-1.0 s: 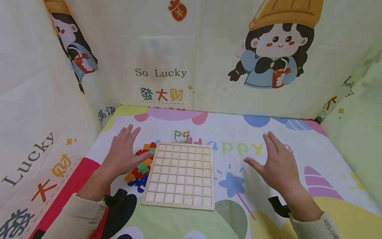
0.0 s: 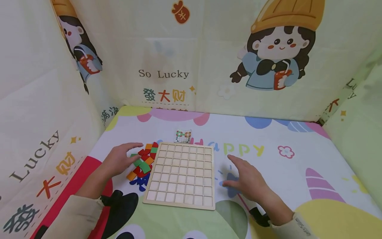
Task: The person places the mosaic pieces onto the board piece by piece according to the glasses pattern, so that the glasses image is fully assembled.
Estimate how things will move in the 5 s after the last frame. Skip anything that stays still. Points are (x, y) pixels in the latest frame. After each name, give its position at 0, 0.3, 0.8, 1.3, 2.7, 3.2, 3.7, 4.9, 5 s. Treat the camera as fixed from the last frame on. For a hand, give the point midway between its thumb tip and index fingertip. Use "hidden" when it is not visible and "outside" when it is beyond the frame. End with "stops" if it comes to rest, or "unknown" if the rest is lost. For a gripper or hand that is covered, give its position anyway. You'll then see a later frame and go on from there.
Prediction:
red quarter-circle tile: (141, 153) (141, 153) (141, 153) (141, 152) (139, 152) (139, 151) (137, 150) (158, 150) (160, 150)
left hand: (139, 152) (139, 152) (140, 153) (141, 154) (137, 152) (137, 152) (138, 153) (158, 152) (160, 153)
right hand: (227, 171) (219, 177) (214, 183) stops

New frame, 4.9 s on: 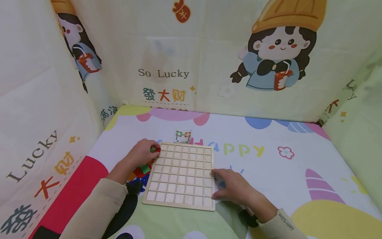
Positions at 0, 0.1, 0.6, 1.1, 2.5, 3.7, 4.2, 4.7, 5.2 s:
left hand: (158, 152) (160, 153) (163, 154) (162, 154) (148, 150) (151, 152) stops

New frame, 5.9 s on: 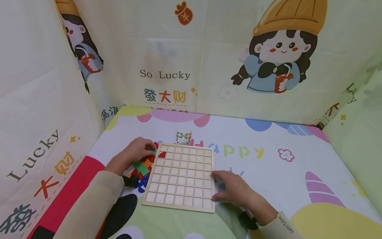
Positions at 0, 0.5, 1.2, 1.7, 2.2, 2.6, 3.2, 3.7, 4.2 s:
green square tile: (155, 151) (153, 152) (154, 151) (160, 152) (167, 153) (169, 155) stops
left hand: (154, 153) (152, 153) (153, 153) (160, 153) (166, 156) (169, 157) (170, 157) (170, 157) (162, 155)

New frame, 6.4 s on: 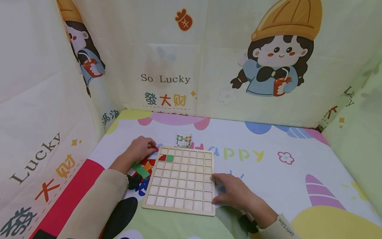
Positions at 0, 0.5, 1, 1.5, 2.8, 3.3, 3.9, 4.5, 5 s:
red quarter-circle tile: (155, 148) (160, 147) (170, 155) (175, 159) stops
left hand: (154, 149) (158, 149) (170, 157) (175, 161) (178, 162) (174, 160) (156, 157) (141, 158) (132, 163)

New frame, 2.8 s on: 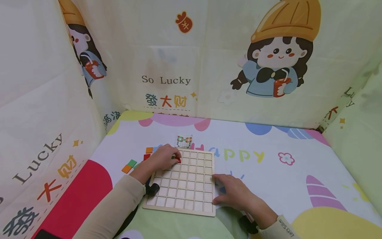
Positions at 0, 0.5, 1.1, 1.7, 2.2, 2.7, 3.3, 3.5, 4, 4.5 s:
green square tile: (132, 163) (132, 163) hidden hidden (132, 161) (134, 161) (136, 159) (136, 157) (149, 157) (158, 163)
left hand: (179, 162) (175, 161) (157, 158) (142, 159) (133, 164) (132, 165) (134, 162) (135, 161) (147, 161) (157, 166)

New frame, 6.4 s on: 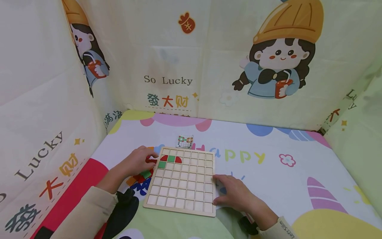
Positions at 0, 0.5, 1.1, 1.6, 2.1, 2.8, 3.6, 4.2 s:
green square tile: (146, 174) (146, 174) (148, 173) (149, 173) (148, 172) (162, 166) (175, 166) (178, 167)
left hand: (155, 163) (147, 167) (147, 176) (147, 176) (147, 175) (160, 169) (175, 169) (176, 169)

